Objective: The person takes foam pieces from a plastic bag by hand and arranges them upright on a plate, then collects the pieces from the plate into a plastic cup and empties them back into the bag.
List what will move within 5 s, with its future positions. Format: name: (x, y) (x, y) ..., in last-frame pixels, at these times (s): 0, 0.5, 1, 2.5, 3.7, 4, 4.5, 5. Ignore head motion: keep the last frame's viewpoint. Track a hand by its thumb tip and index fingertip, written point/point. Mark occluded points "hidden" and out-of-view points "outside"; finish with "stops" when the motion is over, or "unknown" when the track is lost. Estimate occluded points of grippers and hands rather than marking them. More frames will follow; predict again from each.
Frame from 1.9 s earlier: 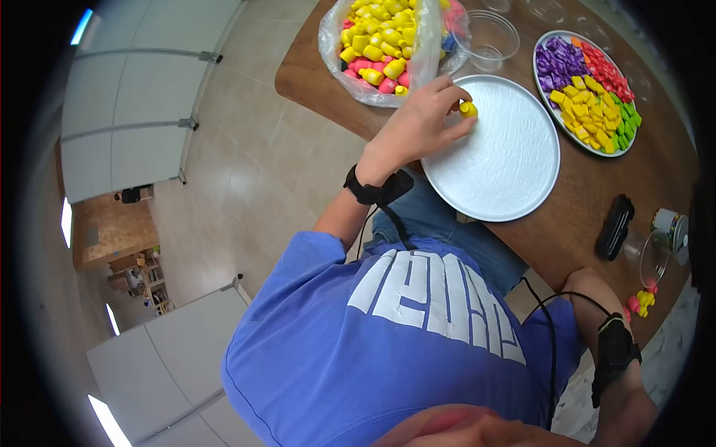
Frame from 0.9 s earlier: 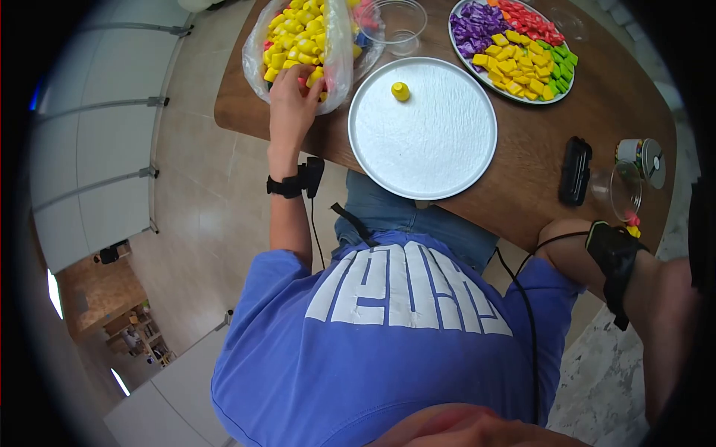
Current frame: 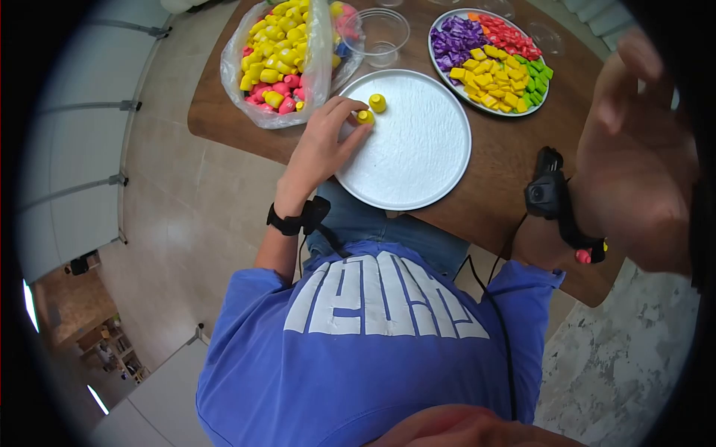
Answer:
yellow foam piece: (365, 117) (370, 110) (402, 103) stops
yellow foam piece: hidden hidden hidden hidden (280, 100) (279, 98) (311, 97) (349, 115)
left hand: (369, 129)/(365, 110) (375, 119)/(365, 94) (351, 106)/(344, 82) (295, 83)/(293, 70) (301, 94)/(292, 79) (283, 98)/(272, 88) (312, 100)/(306, 79) (354, 125)/(350, 104)

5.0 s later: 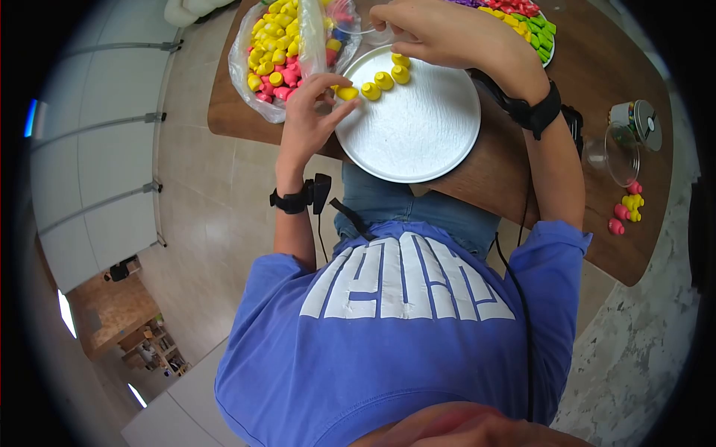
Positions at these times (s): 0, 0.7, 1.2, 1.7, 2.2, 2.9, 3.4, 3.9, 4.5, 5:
yellow foam piece: (346, 93) (375, 105) stops
yellow foam piece: hidden hidden hidden (318, 89) (345, 81) (361, 87) stops
yellow foam piece: hidden hidden hidden hidden hidden hidden (269, 67) (335, 97) (362, 112) (362, 112)
left hand: (356, 103)/(349, 83) (320, 92)/(308, 72) (282, 76)/(271, 68) (326, 92)/(320, 77) (351, 88)/(349, 66) (285, 75)/(277, 61) (281, 71)/(269, 57) (341, 108)/(331, 88) (344, 115)/(341, 94) (286, 61)/(270, 59)
right hand: (406, 46)/(392, 24) (406, 39)/(393, 18) (412, 38)/(402, 19) (413, 32)/(409, 15) (416, 35)/(411, 18) (413, 34)/(411, 18) (419, 35)/(412, 16) (415, 33)/(415, 18) (419, 36)/(411, 17) (422, 39)/(405, 14)

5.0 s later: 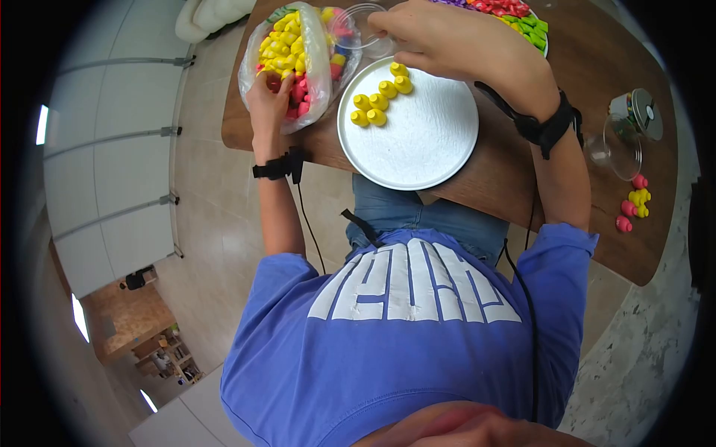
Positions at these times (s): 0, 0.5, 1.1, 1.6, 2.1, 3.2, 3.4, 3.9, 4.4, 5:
yellow foam piece: hidden (282, 92) (349, 107) (364, 111) stops
yellow foam piece: hidden hidden hidden hidden hidden (345, 110) (351, 115) (338, 127) stops
left hand: (292, 78)/(277, 76) (293, 96)/(276, 79) (352, 115)/(341, 98) (354, 118)/(349, 103) (286, 75)/(276, 69) (350, 117)/(342, 101) (353, 125)/(346, 106) (283, 78)/(275, 70) (297, 70)/(286, 67) (297, 87)/(293, 75)
right hand: (409, 50)/(391, 28) (409, 52)/(377, 22) (403, 66)/(388, 49) (402, 64)/(384, 47) (396, 65)/(374, 43) (406, 59)/(378, 34) (402, 61)/(376, 36) (462, 410)/(456, 397) outside outside

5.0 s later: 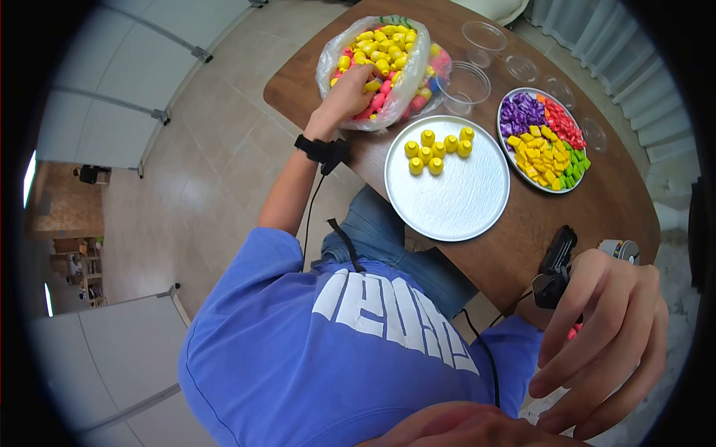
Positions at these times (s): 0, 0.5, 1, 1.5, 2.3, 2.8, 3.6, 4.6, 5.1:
yellow foam piece: (371, 85) (403, 116) (416, 142) (423, 144) stops
yellow foam piece: hidden hidden hidden hidden hidden hidden (407, 142) (431, 166) (431, 166)
yellow foam piece: hidden hidden hidden hidden hidden hidden hidden (348, 76) (372, 76)
left hand: (374, 92)/(377, 79) (404, 121)/(404, 104) (407, 148)/(417, 134) (371, 83)/(363, 72) (384, 78)/(377, 76) (388, 70)/(377, 60) (406, 157)/(410, 129) (356, 80)/(350, 64) (374, 86)/(370, 71)
right hand: (567, 423)/(578, 432) (580, 376)/(568, 401) (583, 298)/(581, 314) (513, 132)/(510, 114) (461, 142)/(457, 123) (465, 140)/(460, 119) (450, 148)/(442, 130) (453, 144)/(447, 125) (451, 136)/(447, 109)

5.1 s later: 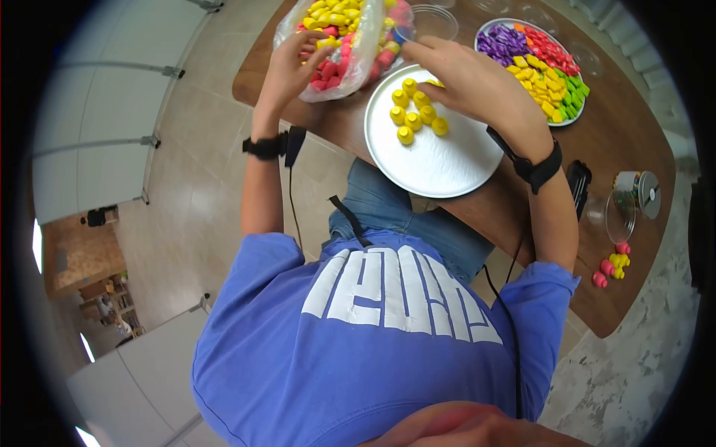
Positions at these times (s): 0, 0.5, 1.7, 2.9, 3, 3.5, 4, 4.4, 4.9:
yellow foam piece: (327, 44) (429, 85) (449, 114) stops
yellow foam piece: hidden hidden (324, 33) (461, 99) stops
yellow foam piece: hidden hidden hidden hidden hidden hidden (380, 62) (421, 86) (439, 81)
left hand: (331, 53)/(324, 40) (364, 69)/(359, 56) (334, 41)/(322, 28) (321, 52)/(310, 44) (327, 52)/(317, 43) (341, 43)/(332, 33) (369, 70)/(364, 56) (416, 91)/(416, 75) (337, 70)/(332, 63)
right hand: (422, 83)/(409, 55) (424, 90)/(417, 77) (443, 96)/(429, 68) (464, 83)/(467, 82) (464, 85)/(466, 84) (460, 82)/(456, 75) (459, 83)/(451, 71) (433, 99)/(421, 71) (432, 90)/(432, 79)

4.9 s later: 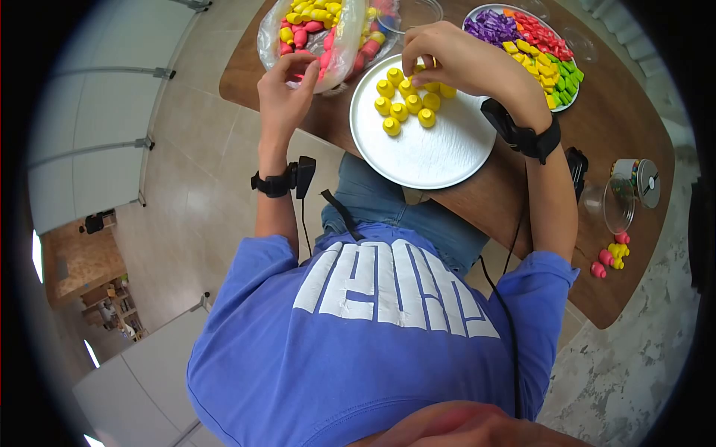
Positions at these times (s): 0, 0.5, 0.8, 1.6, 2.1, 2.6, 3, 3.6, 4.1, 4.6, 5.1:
yellow foam piece: (423, 69) (431, 100) (431, 100) (431, 100) (431, 100) (431, 100) (431, 100) (431, 100) (443, 99) stops
yellow foam piece: hidden hidden hidden hidden hidden hidden hidden (299, 33) (318, 59) (372, 110) (387, 114)
left hand: (318, 64)/(314, 57) (309, 63)/(303, 57) (287, 55)/(276, 49) (295, 36)/(291, 23) (305, 42)/(312, 30) (303, 37)/(298, 24) (311, 30)/(305, 18) (310, 34)/(299, 25) (332, 71)/(321, 54) (373, 123)/(372, 101) (331, 77)/(330, 61)
right hand: (416, 79)/(415, 68) (428, 66)/(422, 61) (442, 71)/(438, 64) (431, 83)/(425, 77) (432, 82)/(426, 75) (447, 72)/(438, 62) (450, 72)/(441, 61) (433, 76)/(431, 74) (448, 79)/(441, 68) (445, 84)/(437, 68) (450, 76)/(435, 58)

